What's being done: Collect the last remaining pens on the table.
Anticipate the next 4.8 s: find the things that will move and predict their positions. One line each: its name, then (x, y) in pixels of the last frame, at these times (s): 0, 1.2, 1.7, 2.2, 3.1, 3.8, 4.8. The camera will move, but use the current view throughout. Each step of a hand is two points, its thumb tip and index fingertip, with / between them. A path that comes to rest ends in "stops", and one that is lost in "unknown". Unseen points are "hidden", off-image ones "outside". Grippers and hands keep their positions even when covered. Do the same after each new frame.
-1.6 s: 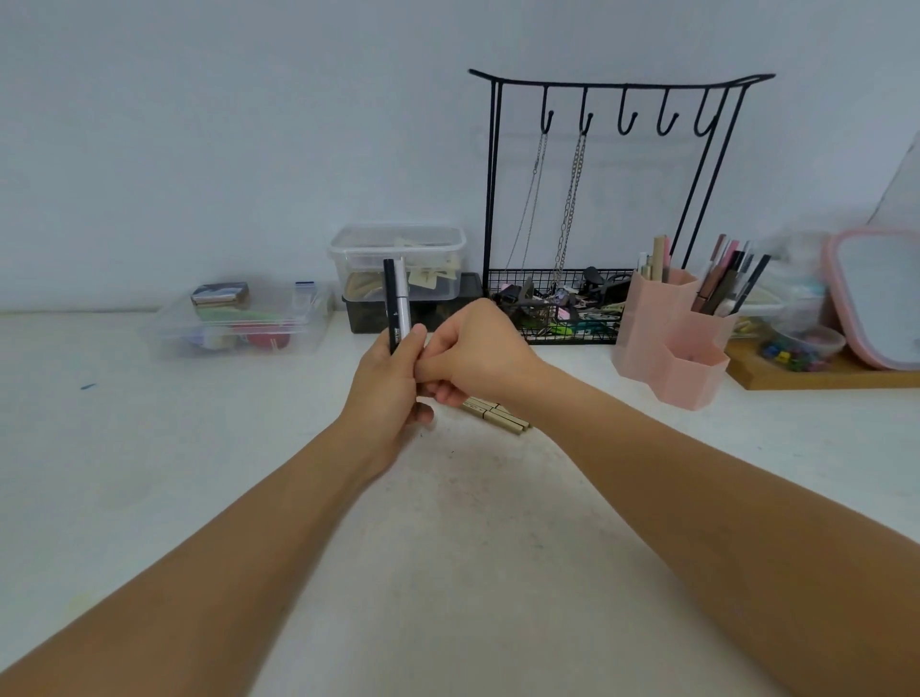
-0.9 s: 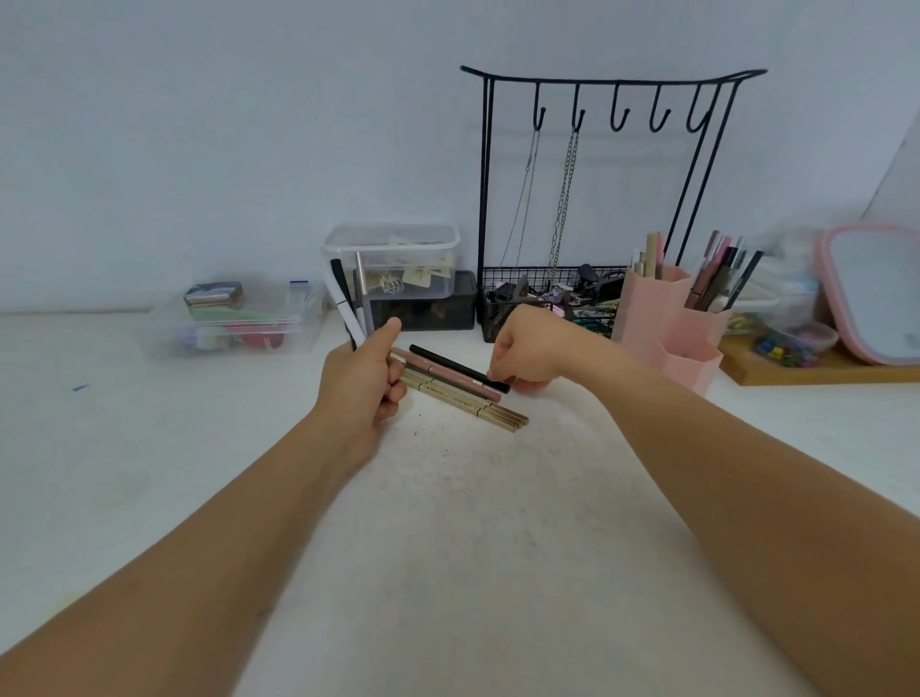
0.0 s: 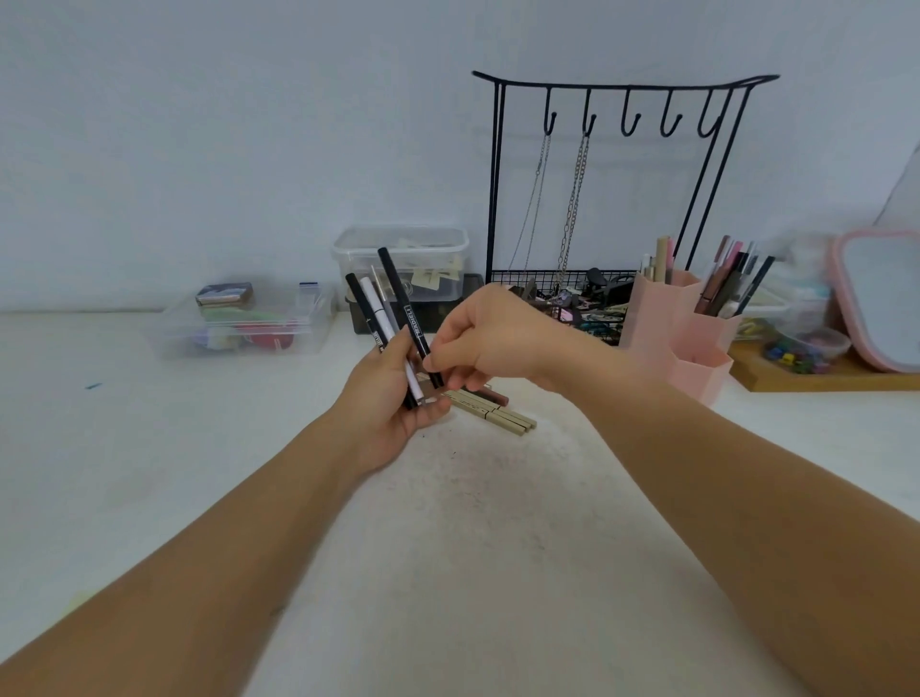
bunch of assorted pens: (385, 341) (365, 336) (366, 335) (375, 314) (375, 327) (376, 329) (387, 335)
white pen: (391, 339) hidden hidden (359, 320) hidden hidden hidden
black pen: (410, 318) (362, 333) (363, 331) (376, 312) (375, 323) (376, 325) hidden
rose-beige pen: hidden (454, 375) (453, 350) (387, 302) (384, 316) (383, 317) hidden
cream pen: (471, 411) (471, 411) (471, 411) (471, 411) (471, 411) (463, 413) (405, 342)
left hand: (412, 328)/(438, 344) (405, 317)/(403, 355) (406, 317)/(403, 356) (425, 302)/(429, 340) (413, 320)/(403, 353) (411, 321)/(407, 351) (422, 321)/(448, 346)
right hand: (429, 364)/(436, 366) (473, 381)/(478, 383) (473, 370)/(491, 381) (409, 360)/(414, 364) (470, 414)/(484, 406) (470, 418)/(491, 411) (410, 368)/(421, 363)

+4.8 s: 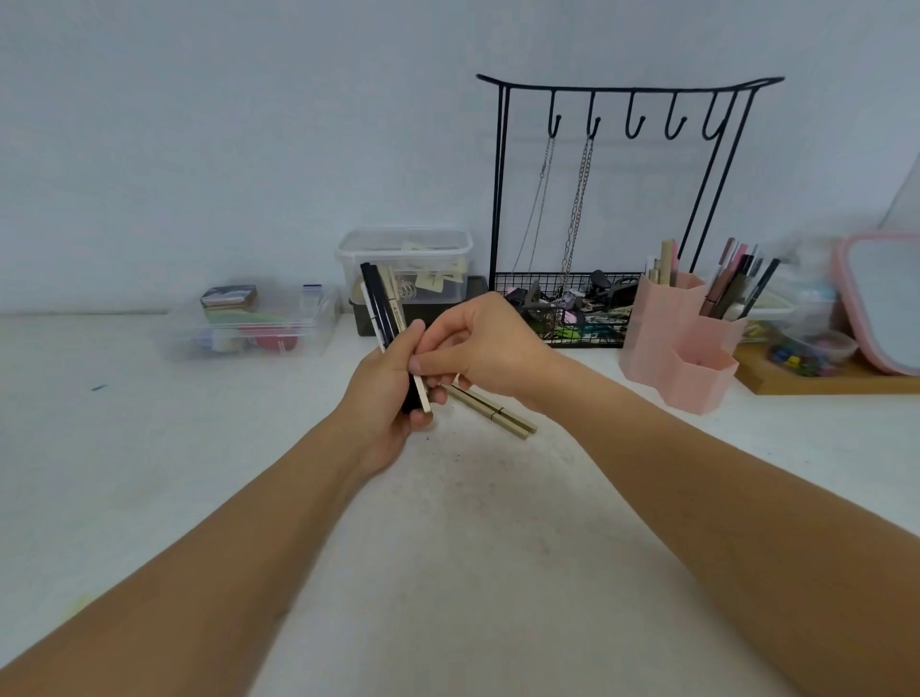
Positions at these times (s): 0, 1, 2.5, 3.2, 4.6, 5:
cream pen: (410, 345) (382, 321) (384, 338) (383, 333) hidden hidden
dusty pink pen: hidden (458, 298) (407, 334) stops
gold pen: (484, 404) (484, 404) (486, 403) (494, 408) (399, 322) (400, 326)
left hand: (426, 324)/(452, 349) (434, 327)/(421, 359) (434, 336)/(427, 351) (433, 320)/(432, 343) (449, 330)/(430, 349) (442, 331)/(424, 347)
right hand: (414, 370)/(425, 366) (472, 327)/(469, 341) (461, 402)/(484, 393) (487, 415)/(509, 400) (464, 349)/(474, 358) (471, 416)/(496, 403)

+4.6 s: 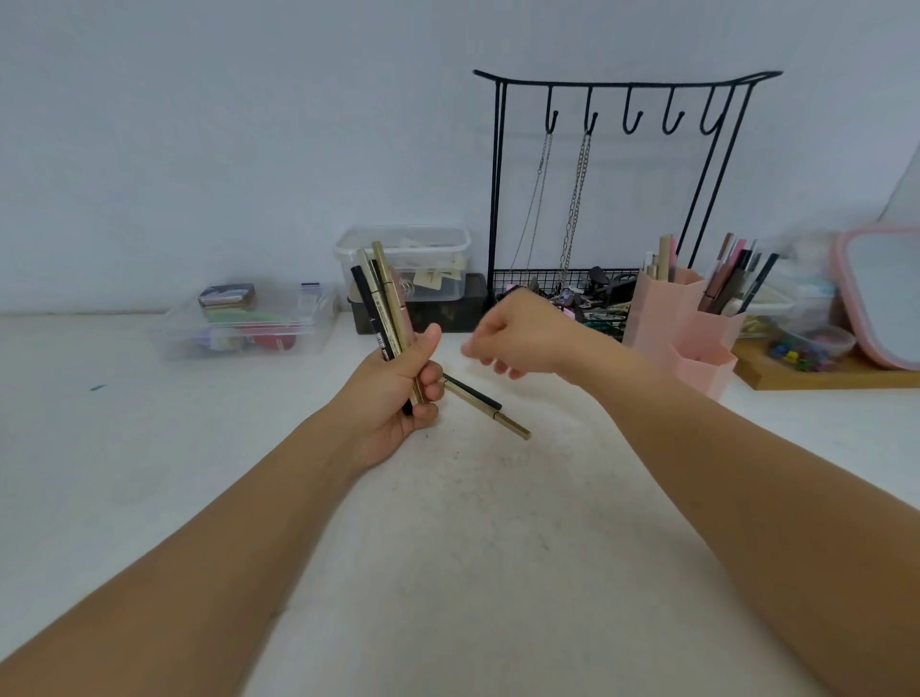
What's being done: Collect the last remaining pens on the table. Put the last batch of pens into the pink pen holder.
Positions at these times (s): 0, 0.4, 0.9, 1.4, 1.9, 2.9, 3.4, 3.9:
bunch of assorted pens: (392, 331) (392, 332) (399, 335) (390, 334) (391, 334) (419, 340) (451, 328) (473, 340)
dark green pen: (464, 388) (469, 393) (457, 318) (390, 328) (389, 332) (423, 338) (452, 329) hidden
gold pen: (479, 404) (479, 404) (479, 404) (479, 404) (477, 398) (434, 331) (465, 320) hidden
left hand: (447, 327)/(429, 347) (441, 328)/(422, 344) (430, 307)/(431, 356) (442, 324)/(458, 363) (436, 334)/(422, 352) (454, 324)/(458, 361) (495, 376)/(474, 384) (511, 401)/(502, 374)
right hand: (463, 346)/(473, 355) (471, 413)/(495, 400) (463, 356)/(475, 364) (411, 375)/(426, 379) (468, 406)/(500, 406) (437, 345)/(448, 349) (412, 297)/(407, 306) (437, 319)/(445, 348)

